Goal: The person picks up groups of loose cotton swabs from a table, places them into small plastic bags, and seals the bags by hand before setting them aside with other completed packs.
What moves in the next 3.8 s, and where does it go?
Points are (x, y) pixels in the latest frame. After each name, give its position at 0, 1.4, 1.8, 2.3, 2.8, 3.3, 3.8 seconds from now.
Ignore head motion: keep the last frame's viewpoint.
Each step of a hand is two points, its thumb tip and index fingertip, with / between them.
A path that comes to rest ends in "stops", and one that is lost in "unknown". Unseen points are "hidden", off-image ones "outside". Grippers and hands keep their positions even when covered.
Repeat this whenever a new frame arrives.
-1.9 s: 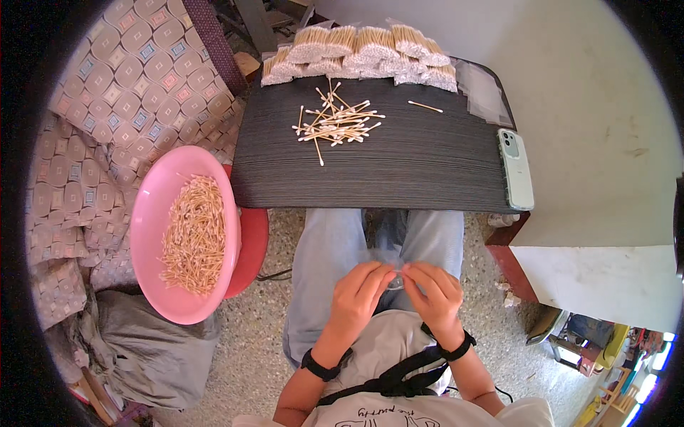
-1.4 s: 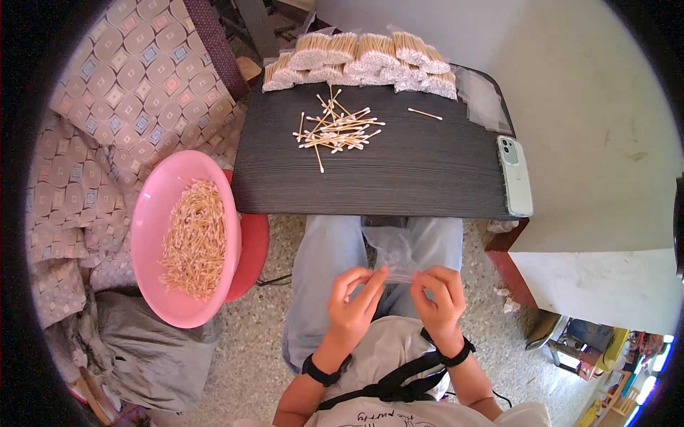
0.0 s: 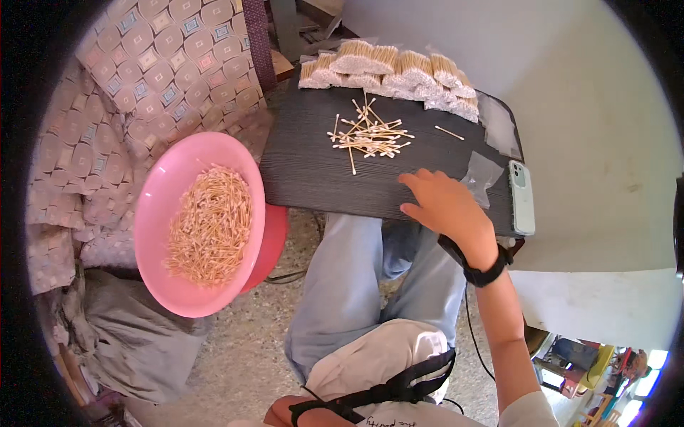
bunch of cotton swabs: hidden (398, 128) (416, 127) (408, 143) (410, 164) (412, 167) (424, 172)
left hand: outside (384, 235)/(383, 249) (389, 183)/(391, 180) (419, 142)/(420, 138) (422, 171)/(420, 164) (423, 168)/(422, 156) (413, 195)/(427, 146)
right hand: (411, 202)/(406, 178) (408, 140)/(406, 131) (420, 138)/(420, 135) (406, 157)/(404, 143) (403, 172)/(414, 147) (404, 171)/(405, 159) (415, 167)/(411, 165)

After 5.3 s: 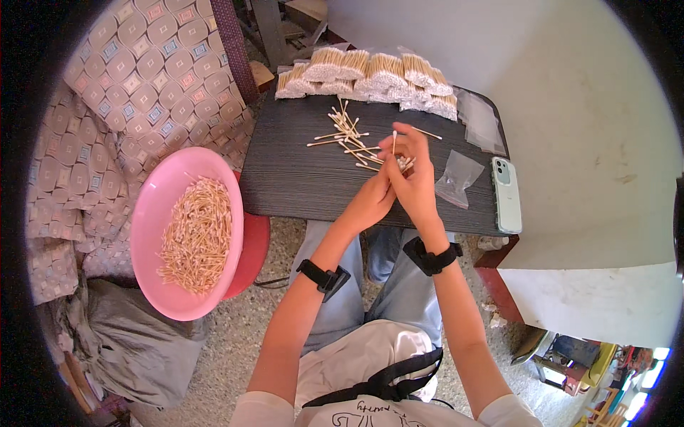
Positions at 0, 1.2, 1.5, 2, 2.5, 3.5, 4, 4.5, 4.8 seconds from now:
bunch of cotton swabs: (404, 164) (384, 160) (378, 159) (403, 178) (393, 244) (398, 282) (379, 313) (451, 225) (444, 216)
left hand: (398, 182)/(399, 160) (387, 164)/(391, 174) (387, 164)/(388, 167) (400, 185)/(399, 169) (406, 263)/(411, 243) (382, 243)/(407, 258) (380, 281)/(386, 287) (425, 214)/(427, 199) (436, 197)/(437, 186)
right hand: (391, 155)/(400, 134) (430, 129)/(432, 137) (414, 140)/(419, 128) (393, 179)/(398, 160) (392, 239)/(389, 205) (407, 268)/(403, 270) (383, 322)/(386, 310) (453, 239)/(449, 242) (448, 225)/(443, 232)

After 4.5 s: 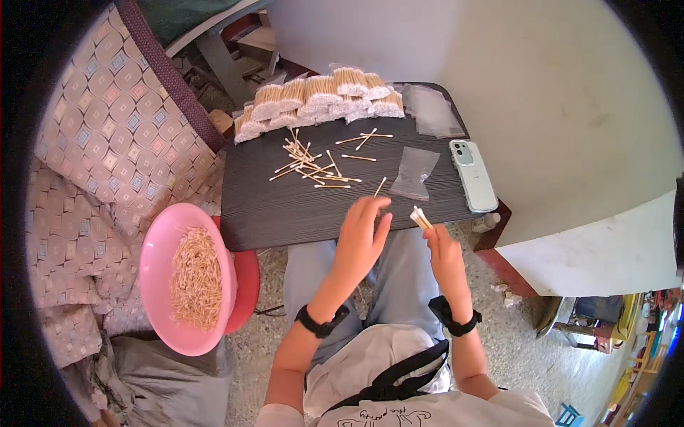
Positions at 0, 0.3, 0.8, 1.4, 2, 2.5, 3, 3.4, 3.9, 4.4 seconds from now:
small clear zip bag: (414, 173) (414, 173) (389, 185) (391, 231) (381, 238) (389, 256) (388, 261) (392, 263) (409, 205) (428, 182)
bunch of cotton swabs: (422, 220) (414, 213) (418, 209) (393, 232) (381, 246) (382, 267) (374, 275) (379, 278) (401, 217) (417, 186)
left hand: (388, 216)/(388, 202) (401, 196)/(399, 186) (406, 214)/(406, 209) (396, 235)/(394, 206) (382, 229)/(377, 225) (392, 243)/(391, 233) (393, 250)/(391, 241) (398, 253)/(397, 241) (377, 221)/(358, 187) (375, 232)/(376, 219)
right hand: (427, 233)/(425, 237) (420, 220)/(419, 228) (423, 219)/(421, 223) (409, 239)/(413, 231) (398, 249)/(397, 213) (400, 250)/(388, 242) (393, 268)/(384, 262) (395, 264)/(387, 254) (428, 211)/(422, 207) (445, 202)/(446, 183)

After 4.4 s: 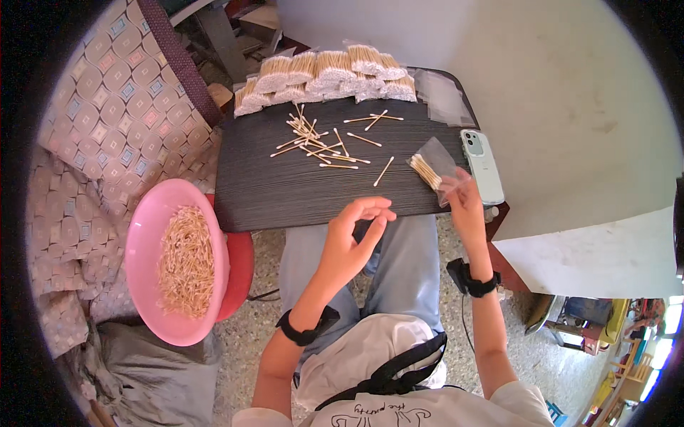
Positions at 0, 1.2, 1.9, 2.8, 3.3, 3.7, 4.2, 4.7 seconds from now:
left hand: (383, 217)/(384, 203) outside outside outside outside (427, 405)/(415, 418) (342, 272)/(345, 258) (340, 267)/(337, 265)
right hand: (450, 191)/(452, 172) outside (498, 410)/(469, 408) outside (402, 426)/outside (387, 423)/(427, 424) (393, 277)/(397, 276) (389, 205)/(392, 194)

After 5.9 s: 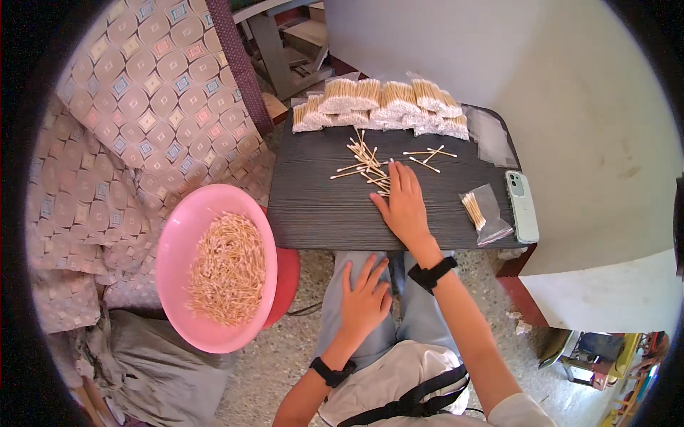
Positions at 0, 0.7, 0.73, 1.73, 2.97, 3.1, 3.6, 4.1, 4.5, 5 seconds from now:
bunch of cotton swabs: (382, 181) (384, 182) (385, 184) (400, 172) (417, 187) (418, 189) (409, 223) (418, 260) (426, 287) (440, 290)
left hand: (385, 292)/(383, 292) (383, 292)/(382, 292) (383, 292)/(382, 292) (393, 212)/(394, 204) (398, 213)/(398, 191) (398, 213)/(398, 193) (418, 245)/(398, 187) (421, 289)/(421, 225) (427, 304)/(438, 259) (443, 306)/(452, 264)
right hand: (376, 192)/(394, 163) (388, 190)/(395, 185) (388, 190)/(395, 185) (397, 182)/(401, 184) (403, 179)/(400, 179) (403, 180)/(399, 188) (404, 196)/(389, 205) (428, 221)/(412, 258) (426, 252)/(424, 284) (443, 282)/(429, 297)

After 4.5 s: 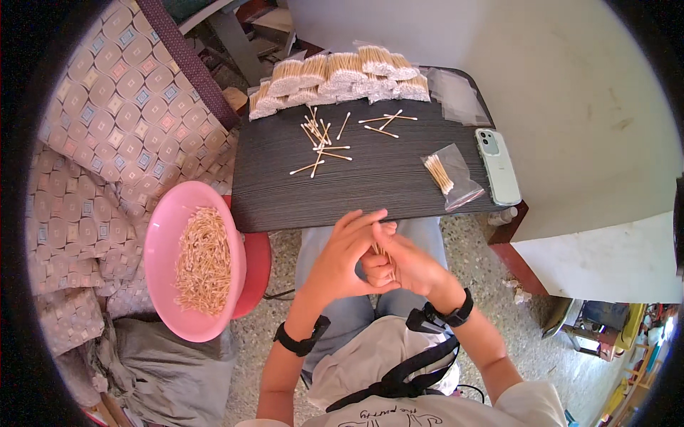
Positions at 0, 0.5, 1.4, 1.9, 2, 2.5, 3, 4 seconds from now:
small clear zip bag: (452, 176) (452, 176) (450, 173) (447, 189) (447, 189) (444, 187) (446, 187) (449, 183)
bunch of cotton swabs: (385, 259) (402, 262) (460, 208) (465, 208) (465, 206) (461, 200) (455, 196) (443, 178)
left hand: (392, 278)/(394, 229) (410, 279)/(411, 233) (450, 204)/(447, 198) (456, 221)/(453, 216) (456, 221)/(454, 214) (459, 220)/(459, 193) (460, 221)/(461, 194) (457, 218)/(457, 200)
right hand: (379, 222)/(382, 257) (404, 254)/(391, 271) (463, 214)/(452, 224) (471, 215)/(480, 197) (469, 215)/(481, 191) (464, 205)/(475, 180) (472, 214)/(474, 207) (480, 186)/(477, 183)

